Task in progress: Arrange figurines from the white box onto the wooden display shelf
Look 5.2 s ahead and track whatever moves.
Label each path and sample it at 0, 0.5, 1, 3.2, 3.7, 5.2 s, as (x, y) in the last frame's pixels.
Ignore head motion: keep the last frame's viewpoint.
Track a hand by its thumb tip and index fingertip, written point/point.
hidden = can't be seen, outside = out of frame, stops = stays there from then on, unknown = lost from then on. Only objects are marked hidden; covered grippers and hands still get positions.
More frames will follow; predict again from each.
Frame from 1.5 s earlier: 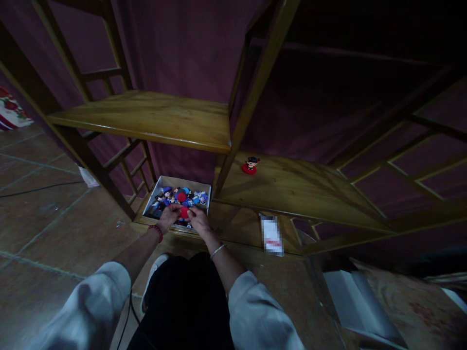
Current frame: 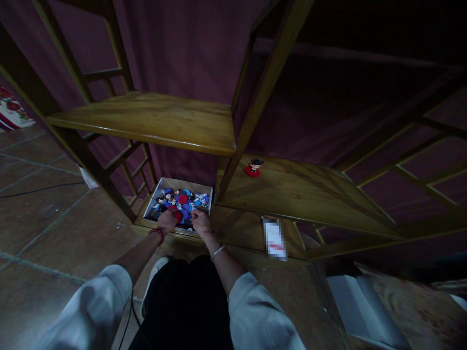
red-robed figurine with black hair: (183, 199) (183, 199) (182, 199) (186, 215) (181, 206) (171, 207)
red figurine with round base: (178, 216) (172, 210) (172, 209) (171, 209) (170, 209) hidden
right hand: (193, 216)/(189, 213) (189, 207)/(186, 203) (186, 205)/(181, 195) (188, 213)/(184, 211) (182, 205)/(180, 206) (174, 204)/(168, 200)

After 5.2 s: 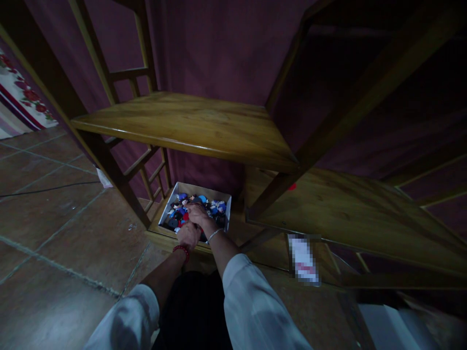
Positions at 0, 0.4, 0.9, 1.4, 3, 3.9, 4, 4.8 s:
red-robed figurine with black hair: (186, 216) (188, 216) (188, 216) hidden (202, 224) (203, 226) (203, 226) (207, 225)

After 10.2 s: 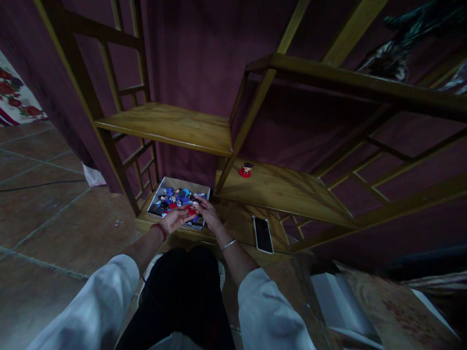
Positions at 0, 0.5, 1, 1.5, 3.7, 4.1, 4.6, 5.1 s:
red-robed figurine with black hair: (193, 209) (194, 207) (194, 208) (195, 207) (194, 209) (195, 211) (199, 213) (201, 215)
left hand: (189, 213)/(192, 206) (190, 211)/(192, 206) (191, 210)/(192, 208) (192, 210)/(193, 207) (188, 211)/(190, 209) (190, 211)/(192, 209) (193, 217)/(195, 210) (193, 221)/(196, 211)
right hand: (195, 205)/(195, 198) (196, 205)/(196, 197) (196, 205)/(196, 198) (196, 206)/(198, 197) (193, 213)/(194, 202) (196, 212)/(196, 201) (200, 214)/(201, 205) (202, 218)/(201, 210)

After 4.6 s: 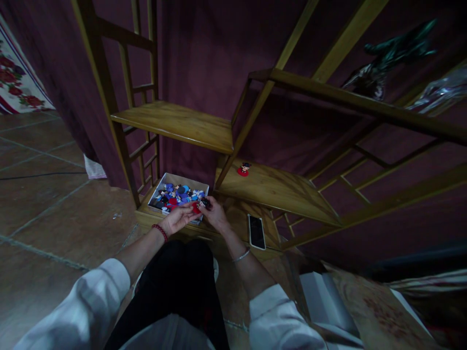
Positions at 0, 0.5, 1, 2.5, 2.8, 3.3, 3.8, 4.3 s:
red-robed figurine with black hair: (199, 206) (201, 208) (202, 210) (205, 212) (205, 214) (205, 217) (202, 219) (199, 218)
left hand: (193, 210)/(196, 203) (194, 213)/(197, 204) (194, 215)/(195, 205) (199, 215)/(202, 208) (199, 217)/(202, 210) (200, 219)/(202, 215) (199, 221)/(200, 218) (194, 220)/(197, 212)
right hand: (200, 207)/(201, 199) (201, 211)/(201, 203) (203, 212)/(202, 204) (208, 215)/(204, 210) (208, 217)/(203, 212) (208, 218)/(202, 215) (205, 220)/(199, 217) (202, 220)/(194, 208)

